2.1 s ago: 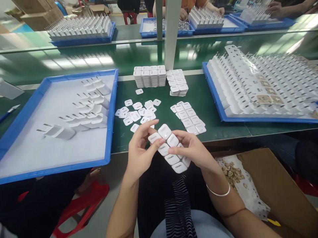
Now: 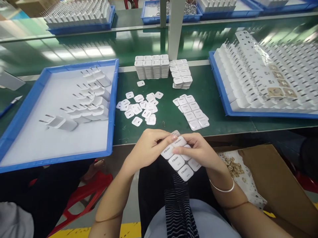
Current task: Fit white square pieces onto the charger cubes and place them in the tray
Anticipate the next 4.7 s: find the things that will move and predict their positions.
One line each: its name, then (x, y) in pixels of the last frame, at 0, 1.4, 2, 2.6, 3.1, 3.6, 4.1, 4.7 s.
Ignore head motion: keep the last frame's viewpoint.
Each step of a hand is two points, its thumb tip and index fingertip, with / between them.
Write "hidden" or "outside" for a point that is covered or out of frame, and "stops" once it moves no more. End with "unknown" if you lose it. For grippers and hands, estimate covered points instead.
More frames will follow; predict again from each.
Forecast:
clear film sheet of white square pieces: (181, 156) (183, 146) (183, 148) (180, 154) (176, 148) (181, 149) (185, 154) (180, 151)
pair of white square pieces: hidden (176, 133) (179, 139) (177, 145) (171, 138) (172, 132) hidden hidden
left hand: (177, 136)/(166, 152) (158, 115)/(167, 113) (173, 137)/(181, 136) (185, 153)/(185, 147) (179, 135)/(181, 132) (176, 126)/(172, 130) (140, 105)/(144, 111) (177, 131)/(182, 133)
right hand: (170, 154)/(172, 152) (179, 146)/(175, 140) (177, 148)/(175, 149) (179, 150)/(173, 157) (176, 146)/(167, 151) (178, 150)/(175, 148) (181, 150)/(178, 146) (172, 152)/(171, 147)

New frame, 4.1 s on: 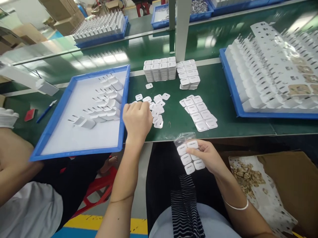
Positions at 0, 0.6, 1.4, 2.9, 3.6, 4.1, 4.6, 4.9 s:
clear film sheet of white square pieces: (190, 155) (183, 151) (178, 150) (182, 156) (184, 163) (186, 165) (188, 168) (185, 162)
left hand: (147, 107)/(150, 112) (181, 132)/(186, 133) (177, 150)/(181, 136) (179, 157)/(184, 140) (180, 154)/(188, 149) (182, 154)/(189, 150) (177, 150)/(188, 140) (185, 153)/(183, 143)
right hand: (186, 150)/(184, 146) (176, 151)/(176, 147) (174, 155)/(175, 154) (183, 154)/(180, 160) (181, 155)/(184, 166) (183, 157)/(185, 167) (187, 160)/(186, 167) (183, 156)/(185, 165)

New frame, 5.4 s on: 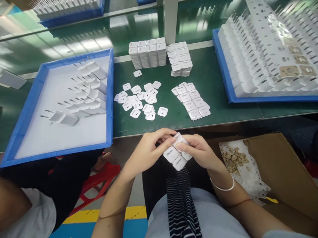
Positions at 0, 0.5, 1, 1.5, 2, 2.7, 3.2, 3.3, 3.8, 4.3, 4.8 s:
clear film sheet of white square pieces: (178, 152) (175, 145) (186, 134) (180, 133) (180, 135) (181, 141) (179, 138) (184, 140) (182, 134) stops
pair of white square pieces: (173, 138) (164, 129) hidden hidden hidden hidden hidden hidden hidden hidden hidden
pair of white square pieces: hidden hidden hidden hidden (177, 128) (174, 124) (171, 121) (151, 105) hidden hidden hidden
left hand: (176, 140)/(179, 136) (162, 125)/(164, 128) (130, 97)/(132, 103) (169, 113)/(174, 100) (184, 137)/(182, 119) (183, 130)/(175, 144) (172, 115)/(165, 127) (148, 101)/(147, 115) (146, 98)/(146, 86) (177, 140)/(183, 123) (175, 135)/(179, 125)
right hand: (174, 145)/(175, 153) (176, 143)/(180, 152) (187, 127)/(187, 136) (181, 122)/(183, 136) (176, 136)/(177, 135) (175, 140)/(179, 143) (178, 139)/(179, 139) (183, 140)/(184, 140) (181, 131)/(183, 136) (182, 134)/(179, 135) (179, 136)/(182, 144)

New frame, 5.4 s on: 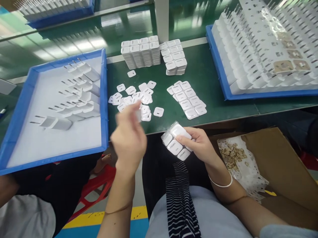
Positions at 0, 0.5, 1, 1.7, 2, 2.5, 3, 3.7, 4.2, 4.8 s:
clear film sheet of white square pieces: (177, 141) (178, 145) (176, 140) (178, 142) (177, 140) (178, 145) (176, 145) (176, 136) (174, 128) (177, 140)
white square piece: hidden (178, 136) (176, 136) (175, 131) (171, 128) (174, 134) (170, 128) hidden hidden hidden
left hand: (135, 117)/(136, 103) (172, 139)/(181, 125) (180, 140)/(182, 123) (179, 134)/(179, 117) (177, 131)/(178, 117) (182, 143)/(183, 133) (169, 123)/(175, 127) (162, 120)/(166, 106) (162, 138)/(174, 123) (174, 134)/(179, 122)
right hand: (175, 138)/(175, 143) (169, 145)/(175, 144) (169, 144)/(170, 140) (170, 142)/(176, 144) (171, 138)/(177, 146) (174, 139)/(177, 147) (172, 140)/(175, 147) (175, 133)/(173, 132) (177, 136)/(175, 135) (173, 138)/(169, 138)

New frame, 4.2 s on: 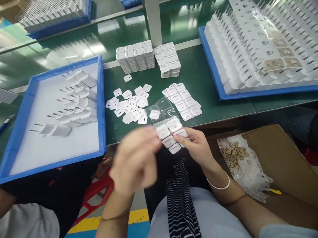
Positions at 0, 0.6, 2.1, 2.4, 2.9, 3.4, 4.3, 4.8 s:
clear film sheet of white square pieces: (170, 130) (173, 143) (182, 129) (176, 134) (177, 131) (177, 134) (179, 127) (174, 126)
white square piece: hidden hidden (179, 140) (170, 145) (170, 144) (171, 143) (174, 134) (166, 128)
white square piece: hidden hidden (191, 136) (182, 142) hidden hidden (186, 129) (180, 128)
left hand: (157, 142)/(165, 128) (169, 137)/(175, 124) (150, 115)/(149, 103) (171, 140)/(179, 127) (176, 142)/(178, 126) (171, 132)/(176, 124) (140, 112)/(142, 95) (171, 135)/(174, 120)
right hand: (173, 138)/(171, 137) (169, 141)/(165, 140) (178, 132)/(181, 126) (171, 148)/(173, 127) (172, 141)/(173, 134) (173, 143)/(175, 138) (176, 131)/(177, 129) (179, 127)/(178, 122)

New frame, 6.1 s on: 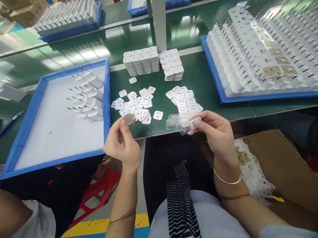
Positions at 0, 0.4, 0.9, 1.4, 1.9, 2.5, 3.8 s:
clear film sheet of white square pieces: (182, 124) (177, 126) (174, 125) (172, 133) (181, 126) (207, 134) hidden
white square piece: (195, 123) (180, 124) (177, 124) (170, 126) hidden hidden hidden
left hand: (130, 124)/(134, 117) (173, 133)/(178, 122) (178, 136)/(178, 120) (170, 123)/(172, 123) (133, 110)/(135, 106) (159, 116)/(160, 104) (193, 128)/(198, 117)
right hand: (190, 121)/(189, 122) (175, 132)/(179, 119) (176, 131)/(175, 132) (177, 135)/(178, 136) (197, 125)/(199, 124) (222, 128)/(222, 130) (214, 143)/(214, 140)

